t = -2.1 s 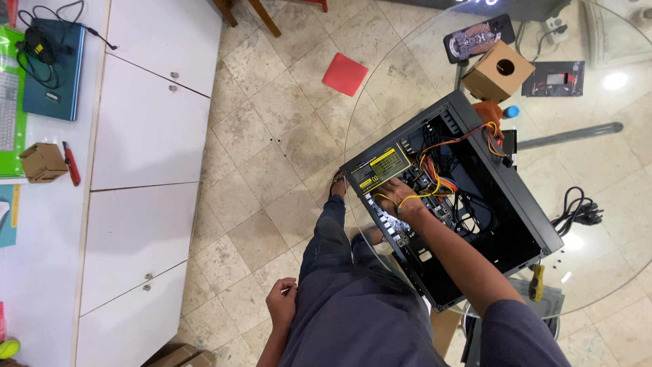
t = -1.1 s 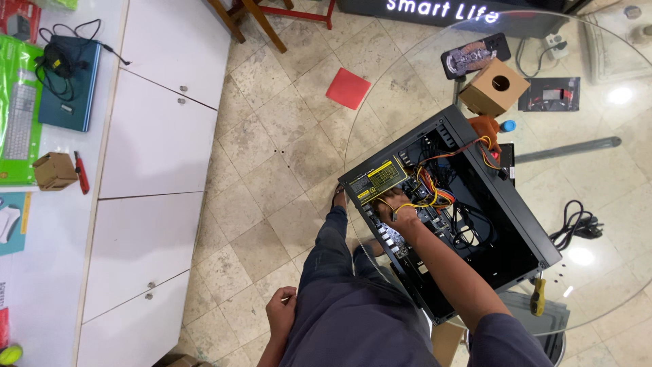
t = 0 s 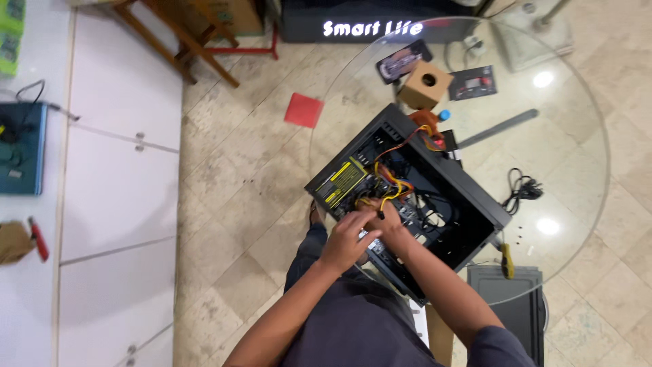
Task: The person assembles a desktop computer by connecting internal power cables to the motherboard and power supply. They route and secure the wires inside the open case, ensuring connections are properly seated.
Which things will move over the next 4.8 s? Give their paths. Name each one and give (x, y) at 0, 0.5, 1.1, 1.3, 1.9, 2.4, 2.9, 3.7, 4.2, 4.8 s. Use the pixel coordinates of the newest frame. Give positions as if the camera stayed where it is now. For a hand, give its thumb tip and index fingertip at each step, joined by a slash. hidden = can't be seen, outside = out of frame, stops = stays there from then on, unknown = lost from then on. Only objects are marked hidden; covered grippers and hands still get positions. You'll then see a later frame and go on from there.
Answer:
yellow and black CPU power cable: (383, 202) (364, 185) (360, 200) (362, 201) (358, 201) (361, 204) (383, 192) (379, 193) stops
left hand: (383, 231)/(377, 214) (349, 194)/(354, 183) (356, 209)/(354, 196) (351, 204)/(352, 199) (327, 215)/(323, 204) (304, 253)/(302, 242) (287, 271)/(285, 260) (278, 285)/(276, 276) stops
right hand: (362, 214)/(364, 215) (378, 217)/(380, 205) (357, 205)/(359, 198) (356, 204)/(356, 198) (360, 208)/(355, 204) (361, 205)/(353, 203) (346, 209)/(350, 210) (353, 219)/(347, 212) (353, 220)/(347, 213) (345, 217)/(349, 219)

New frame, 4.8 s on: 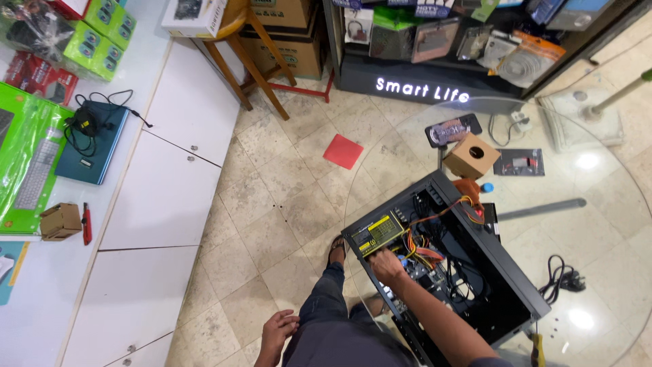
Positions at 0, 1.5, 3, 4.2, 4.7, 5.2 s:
yellow and black CPU power cable: (410, 254) (394, 249) (408, 244) (414, 239) (417, 235) hidden
multicolored motherboard power cable bundle: (426, 253) (410, 235) (410, 233) (419, 244) (428, 239) (429, 240)
red, orange and yellow drive power cable: (456, 202) (456, 202) (456, 202) (460, 201) (440, 231) (422, 230)
left hand: (295, 322)/(294, 313) (355, 276)/(359, 276) (408, 252)/(406, 256) (417, 248)/(411, 240) (420, 251)/(416, 229) (417, 243)/(424, 242)
right hand: (373, 266)/(376, 268) (414, 250)/(420, 238) (414, 235)/(407, 235) (453, 226)/(447, 212) (449, 245)/(452, 246) (435, 251)/(440, 246)

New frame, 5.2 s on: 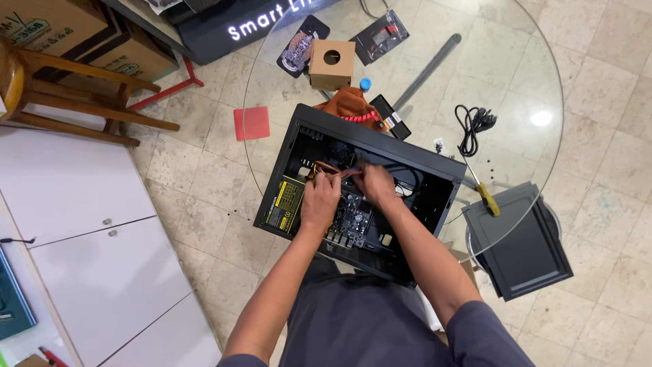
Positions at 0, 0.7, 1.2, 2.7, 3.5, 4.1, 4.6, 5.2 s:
multicolored motherboard power cable bundle: (342, 173) (333, 169) (344, 171) (343, 176) (328, 168) (333, 166) (333, 167) (344, 176)
red, orange and yellow drive power cable: (334, 167) (329, 156) (346, 161) (334, 151) (332, 152) (332, 161) (331, 160) (337, 157)
left hand: (328, 187)/(331, 184) (312, 169)/(311, 158) (314, 166)/(313, 170) (312, 164)/(311, 161) (320, 168)/(322, 163) (318, 172)/(322, 166) (317, 169)/(321, 164) (321, 173)/(325, 154)
right hand: (354, 180)/(356, 171) (355, 174)/(348, 166) (374, 180)/(362, 167) (331, 207)/(325, 203) (331, 174)/(332, 166) (341, 169)/(338, 161) (341, 166)/(335, 159) (360, 172)/(358, 167)

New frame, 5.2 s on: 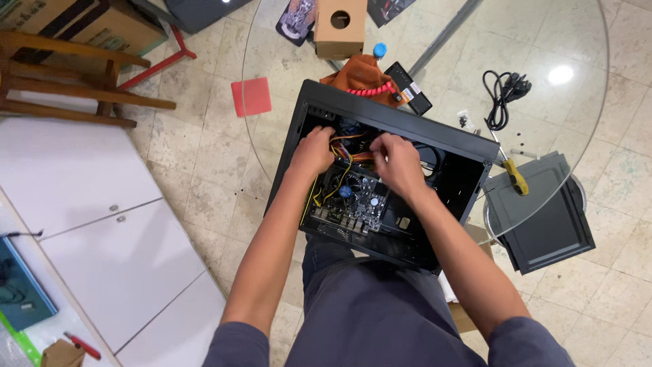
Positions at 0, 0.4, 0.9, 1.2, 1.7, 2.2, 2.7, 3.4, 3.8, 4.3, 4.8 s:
yellow and black CPU power cable: (333, 190) (335, 181) (342, 178) (344, 176) (345, 174) (349, 173) (347, 173) (346, 174) (348, 166) (342, 173) (404, 155)
left hand: (331, 154)/(333, 132) (297, 213)/(303, 210) (295, 266)/(301, 264) (293, 260)/(299, 257) (300, 254)/(299, 249) (281, 205)/(267, 194) (280, 203)/(269, 194) (284, 201)/(269, 192) (286, 201)/(268, 193) (287, 200)/(268, 190) (343, 197)/(330, 179)
right hand: (374, 154)/(372, 148) (325, 210)/(327, 209) (324, 211)/(321, 200) (321, 205)/(330, 208) (321, 207)/(330, 205) (324, 208)/(328, 209) (324, 213)/(331, 211) (327, 212)/(331, 210) (330, 205)/(339, 205) (321, 217)/(324, 213) (397, 158)/(388, 149)

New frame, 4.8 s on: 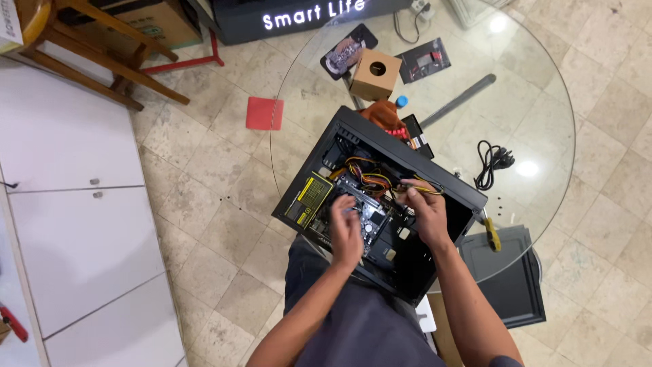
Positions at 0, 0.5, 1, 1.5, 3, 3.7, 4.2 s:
yellow and black CPU power cable: (420, 188) (374, 161) (355, 176) (344, 195) (330, 208) (318, 222) (346, 201)
left hand: (354, 215)/(347, 196) (359, 180)/(358, 173) (352, 193)/(348, 195) (343, 208)/(342, 204) (328, 223)/(329, 207) (314, 203)/(311, 189) (340, 214)/(348, 198)
right hand: (410, 191)/(403, 182) (376, 163)/(377, 169) (372, 196)/(370, 173) (377, 188)/(371, 179) (340, 244)/(335, 219) (333, 221)/(337, 215) (332, 238)/(341, 216)

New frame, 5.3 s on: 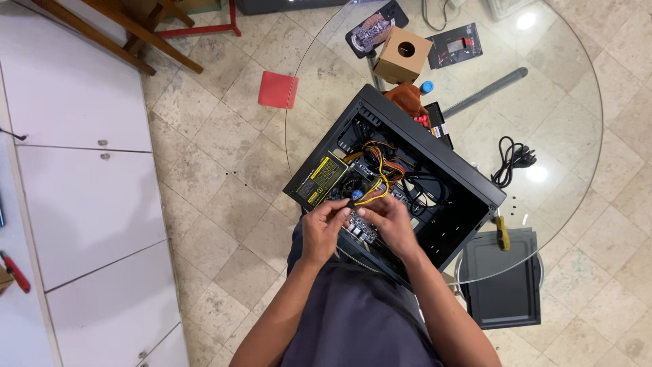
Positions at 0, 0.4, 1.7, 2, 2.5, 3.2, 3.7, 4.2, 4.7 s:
yellow and black CPU power cable: (369, 199) (378, 187) (364, 176) (362, 175) (364, 176) (382, 177) (367, 181) stops
left hand: (346, 209)/(347, 201) (347, 210)/(352, 205) (271, 300)/(272, 295) (272, 303)/(274, 296) (277, 310)/(278, 302) (281, 311)/(283, 304) (281, 311)/(282, 305) (279, 316)/(281, 306) (281, 319)/(284, 312)
right hand: (358, 210)/(366, 202) (355, 217)/(360, 207) (337, 207)/(333, 200) (340, 209)/(336, 202) (348, 210)/(335, 203) (346, 200)/(342, 195) (337, 207)/(328, 202) (339, 214)/(332, 207) (340, 214)/(338, 209)

